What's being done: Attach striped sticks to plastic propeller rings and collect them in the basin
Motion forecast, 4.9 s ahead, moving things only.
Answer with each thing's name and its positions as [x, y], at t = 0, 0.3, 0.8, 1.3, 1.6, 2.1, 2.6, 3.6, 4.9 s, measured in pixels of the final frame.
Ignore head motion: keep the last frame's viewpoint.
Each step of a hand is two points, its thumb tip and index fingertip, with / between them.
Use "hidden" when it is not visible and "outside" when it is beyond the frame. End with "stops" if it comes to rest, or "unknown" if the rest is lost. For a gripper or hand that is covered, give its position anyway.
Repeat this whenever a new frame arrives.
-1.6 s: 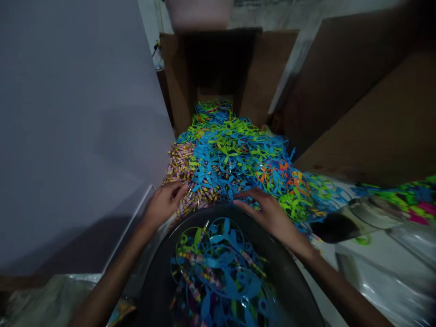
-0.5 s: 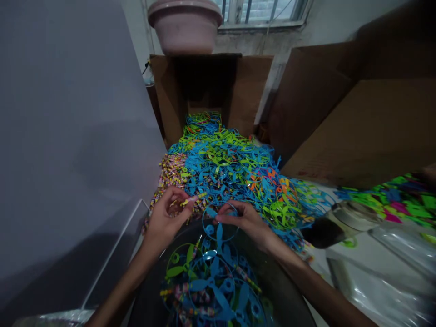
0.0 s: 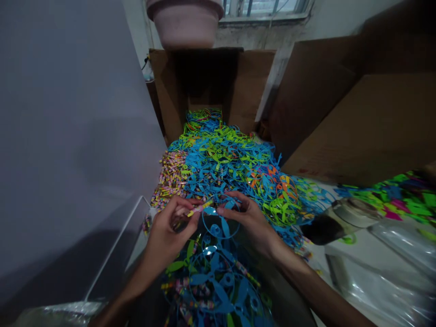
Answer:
blue propeller ring: [221, 216] [222, 217] [226, 242] [233, 260] [231, 269] [229, 275] [221, 251] hidden hidden
striped stick: [200, 208] [194, 208] [201, 218] [200, 232] [201, 244] [197, 247] [193, 246] hidden hidden
blue propeller ring: hidden hidden hidden hidden hidden hidden hidden [226, 219] [236, 218]
striped stick: hidden hidden hidden hidden hidden hidden hidden [189, 220] [199, 241]
left hand: [200, 213]/[193, 213] [197, 211]/[187, 213] [211, 218]/[214, 221] [211, 239]/[212, 239] [210, 253]/[208, 254] [204, 255]/[204, 255] [165, 208]/[167, 205] [195, 218]/[196, 220] [203, 243]/[204, 238]
right hand: [217, 208]/[222, 195] [216, 207]/[227, 211] [217, 232]/[224, 233] [217, 248]/[225, 250] [216, 262]/[220, 261] [209, 260]/[214, 263] [239, 211]/[234, 200] [224, 210]/[224, 202] [222, 223]/[222, 224]

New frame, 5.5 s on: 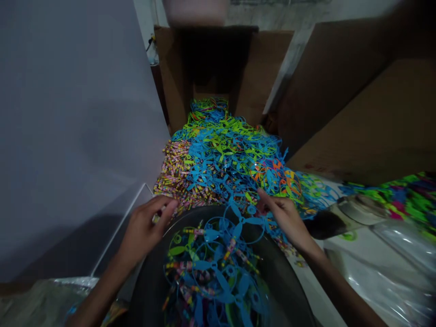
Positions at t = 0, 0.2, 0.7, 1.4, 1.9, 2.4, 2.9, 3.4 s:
blue propeller ring: [243, 221] [227, 240] [227, 240] hidden hidden hidden hidden hidden
striped stick: [230, 250] [222, 275] stops
blue propeller ring: hidden hidden hidden [224, 214] [228, 217] [229, 217] [226, 224] [226, 228]
striped stick: hidden hidden hidden [200, 204] [195, 210] [191, 211] [192, 218] [191, 221]
left hand: [176, 205]/[180, 206] [170, 205]/[170, 202] [174, 198]/[171, 203] [204, 204]/[207, 197] [206, 210]/[205, 213] [200, 211]/[197, 215] [199, 219]/[197, 222] [198, 221]/[197, 224]
right hand: [256, 191]/[257, 212] [239, 209]/[243, 219] [230, 194]/[231, 181] [218, 205]/[215, 203] [220, 209]/[218, 207] [217, 211]/[215, 212] [213, 218]/[213, 220] [211, 221]/[210, 227]

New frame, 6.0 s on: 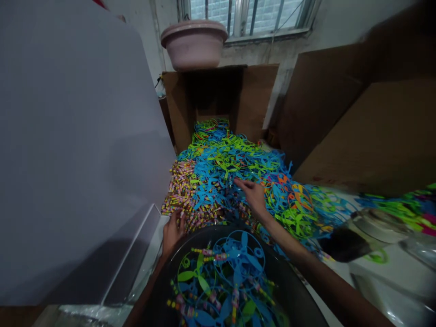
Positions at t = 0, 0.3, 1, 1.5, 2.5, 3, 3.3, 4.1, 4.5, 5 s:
blue propeller ring: hidden [232, 196] [236, 240] [235, 249] [238, 263] [238, 254] [238, 254] hidden hidden hidden
striped stick: hidden hidden [204, 219] [203, 231] [206, 256] [210, 274] [210, 274] hidden hidden hidden
blue propeller ring: hidden hidden hidden hidden hidden hidden hidden [224, 232] [222, 249] [232, 247]
striped stick: hidden hidden hidden hidden hidden [166, 243] [167, 237] [195, 222] [197, 220] [194, 240]
blue propeller ring: hidden hidden hidden hidden hidden hidden hidden [225, 236] [220, 256] [231, 255]
right hand: [235, 178]/[234, 185] [235, 188]/[237, 186] [223, 230]/[226, 229] [222, 238]/[222, 241] [220, 260]/[221, 263] [221, 209]/[224, 198] [228, 195]/[232, 196] [226, 224]/[224, 214] [216, 243]/[212, 242] [223, 239]/[224, 232]

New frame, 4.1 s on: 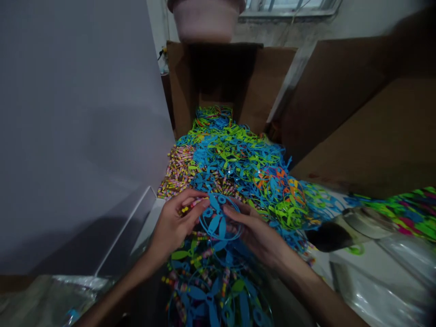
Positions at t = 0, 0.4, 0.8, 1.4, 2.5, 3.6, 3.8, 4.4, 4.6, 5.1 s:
blue propeller ring: [221, 216] [220, 232] [229, 231] [227, 241] [229, 241] [230, 245] [230, 245] [230, 245] [230, 245] hidden
striped stick: [193, 204] [196, 202] [192, 221] [194, 230] [195, 230] hidden hidden hidden hidden hidden
blue propeller ring: [222, 220] [217, 238] [227, 238] [235, 233] [234, 236] [231, 216] [232, 217] [228, 219] [227, 213] [228, 251]
striped stick: hidden hidden hidden hidden hidden [192, 208] [194, 217] [194, 216] [194, 218] [198, 220]
left hand: [209, 201]/[208, 199] [209, 201]/[210, 198] [203, 218]/[197, 225] [205, 226]/[192, 232] [211, 228]/[197, 233] [198, 216]/[198, 200] [204, 214]/[196, 209] [211, 215]/[200, 225] [214, 217]/[205, 226] [211, 222]/[211, 221]
right hand: [225, 209]/[223, 199] [214, 226]/[209, 224] [221, 222]/[222, 216] [219, 230]/[219, 232] [219, 234]/[218, 239] [231, 211]/[232, 203] [230, 211]/[233, 209] [226, 214]/[228, 211] [236, 204]/[237, 213] [224, 235]/[225, 242]

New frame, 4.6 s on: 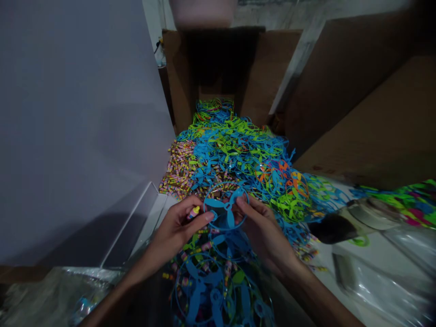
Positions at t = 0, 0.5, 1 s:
blue propeller ring: [226, 207] [228, 244] [230, 258]
striped stick: [193, 213] [198, 215] [198, 229]
left hand: [214, 211]/[205, 220] [211, 216]/[210, 215] [213, 231]/[207, 238]
right hand: [236, 198]/[237, 207] [223, 229]/[225, 235] [219, 240]/[219, 252]

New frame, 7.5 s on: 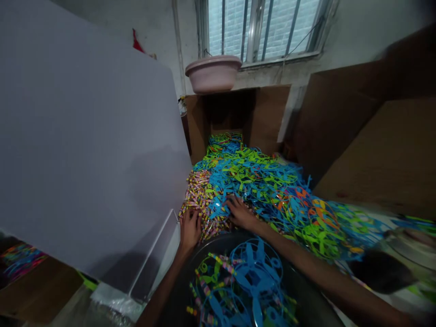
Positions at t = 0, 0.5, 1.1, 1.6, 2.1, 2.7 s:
blue propeller ring: hidden [234, 187] [234, 236] [235, 235] [235, 228] [242, 243]
striped stick: hidden [191, 206] [211, 235] [211, 245] [220, 254] [205, 230]
left hand: [199, 216]/[201, 211] [193, 204]/[195, 205] [218, 234]/[214, 231] [215, 234]/[210, 248] [228, 243]/[226, 250] [216, 228]/[214, 228]
right hand: [227, 211]/[224, 207] [238, 181]/[240, 190] [229, 230]/[226, 226] [229, 228]/[227, 224] [239, 223]/[238, 222] [236, 239]/[233, 237]

